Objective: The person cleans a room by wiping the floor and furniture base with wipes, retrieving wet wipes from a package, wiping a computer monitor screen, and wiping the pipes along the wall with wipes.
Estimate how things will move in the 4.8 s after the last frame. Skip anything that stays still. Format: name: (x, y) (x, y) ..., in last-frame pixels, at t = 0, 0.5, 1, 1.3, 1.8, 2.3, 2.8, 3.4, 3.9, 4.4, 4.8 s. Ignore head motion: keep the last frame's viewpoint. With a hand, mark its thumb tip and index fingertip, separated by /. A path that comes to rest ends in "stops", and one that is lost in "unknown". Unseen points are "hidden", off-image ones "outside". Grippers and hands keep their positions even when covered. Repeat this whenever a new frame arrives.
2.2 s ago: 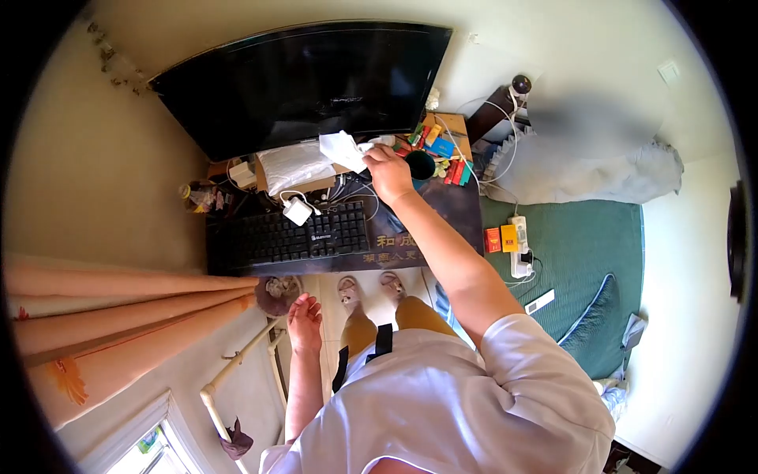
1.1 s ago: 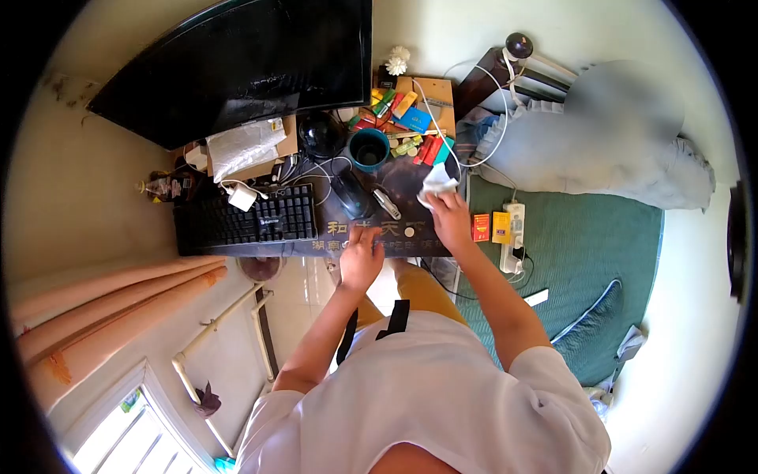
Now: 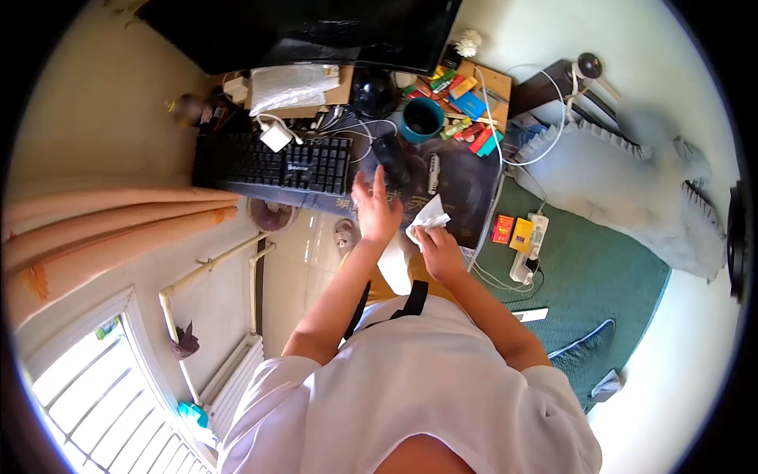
white wet wipe: (429, 217) (367, 193) (290, 212) (270, 255) (219, 317) (160, 315) (174, 347) (193, 396) (174, 345) (169, 337) (159, 310)
dark brown cloth: (184, 344) (184, 344) (184, 344) (184, 344) (184, 344) (194, 388) (224, 410) (232, 424) (219, 416) (178, 403) (170, 373)
left hand: (394, 199)/(381, 168) (342, 274)/(336, 246) (270, 301)/(264, 285) (268, 336)/(259, 323) (179, 351)/(160, 356) (194, 399)/(187, 395) (219, 418)/(214, 412) (228, 434)/(225, 430) (215, 426)/(211, 421) (176, 414)/(169, 410) (176, 381)/(166, 379)
right hand: (425, 245)/(420, 229) (364, 217)/(357, 195) (298, 231)/(283, 217) (270, 254)/(267, 249) (214, 313)/(213, 306) (168, 319)/(161, 321) (174, 345)/(170, 344) (196, 393)/(191, 395) (175, 342)/(168, 345) (170, 333)/(164, 334) (158, 308)/(154, 304)

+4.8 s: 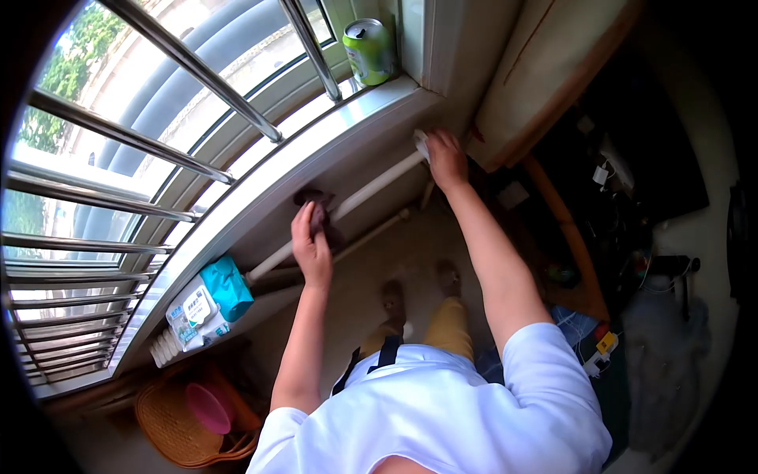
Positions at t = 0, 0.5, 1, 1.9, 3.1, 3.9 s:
white wet wipe: (422, 143) (425, 139) (428, 106) (422, 111) (425, 150) (435, 167)
dark brown cloth: (315, 207) (329, 215) (330, 214) (330, 215) (330, 214) (345, 206)
left hand: (317, 224)/(311, 205) (343, 207)/(341, 192) (346, 205)/(344, 193) (347, 206)/(346, 195) (346, 211)/(346, 194) (352, 202)/(352, 188)
right hand: (430, 141)/(427, 133) (434, 139)/(435, 130) (432, 105)/(436, 104) (425, 112)/(428, 110) (419, 163)/(415, 150) (437, 167)/(441, 156)

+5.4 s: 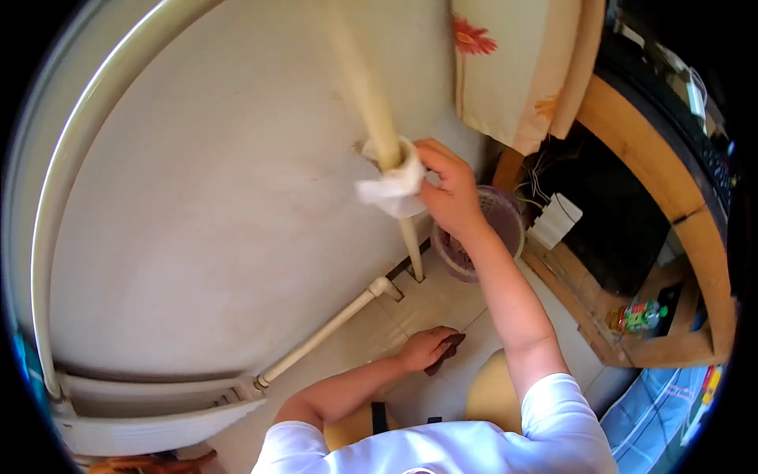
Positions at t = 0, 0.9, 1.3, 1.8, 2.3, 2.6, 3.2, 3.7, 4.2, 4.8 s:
white wet wipe: (394, 181) (389, 136) (397, 159) (376, 165) (445, 157) (403, 204) (397, 226) (385, 188) (383, 193) (377, 160)
dark brown cloth: (444, 352) (442, 367) (448, 370) (444, 364) (451, 365) (455, 371) (465, 360) (468, 365) stops
left hand: (448, 345)/(458, 336) (448, 361)/(457, 354) (454, 369)/(462, 364) (448, 362)/(456, 357) (454, 361)/(465, 355) (459, 365)/(470, 359) (467, 356)/(478, 348) (471, 363)/(482, 356) stops
right hand: (407, 177)/(398, 154) (396, 135)/(385, 123) (397, 159)/(383, 157) (376, 156)/(362, 162) (457, 152)/(444, 137) (408, 205)/(402, 185) (393, 231)/(403, 215) (376, 195)/(389, 175) (391, 186)/(399, 172) (390, 156)/(383, 122)

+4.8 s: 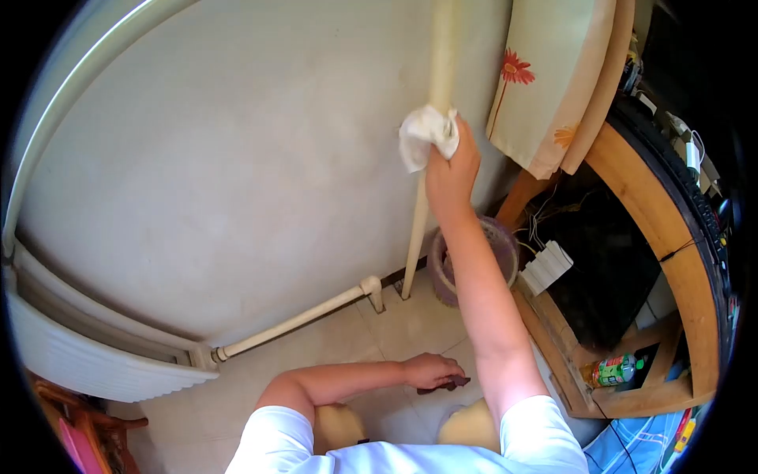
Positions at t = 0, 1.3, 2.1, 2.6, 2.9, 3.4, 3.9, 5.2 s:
white wet wipe: (426, 136) (447, 169) (424, 297) (417, 316) (431, 330) (438, 321) (384, 322) (410, 284)
dark brown cloth: (444, 384) (427, 371) (401, 322) (397, 352) (409, 357) (425, 355) (429, 336) (437, 368)
purple plastic wastebasket: (474, 261) (474, 261) (474, 261) (477, 265) (536, 354) (557, 389) stops
left hand: (445, 379)/(463, 373) (436, 367)/(444, 364) (404, 314)/(412, 307) (407, 335)/(407, 330) (417, 351)/(418, 348) (430, 350)/(431, 346) (399, 320)/(395, 317) (410, 290)/(405, 282)
right hand: (437, 136)/(441, 107) (453, 174)/(456, 154) (432, 294)/(418, 281) (484, 309)/(480, 302) (531, 397)/(529, 392) (519, 376)/(528, 360) (437, 324)/(442, 312) (437, 361)/(431, 358)

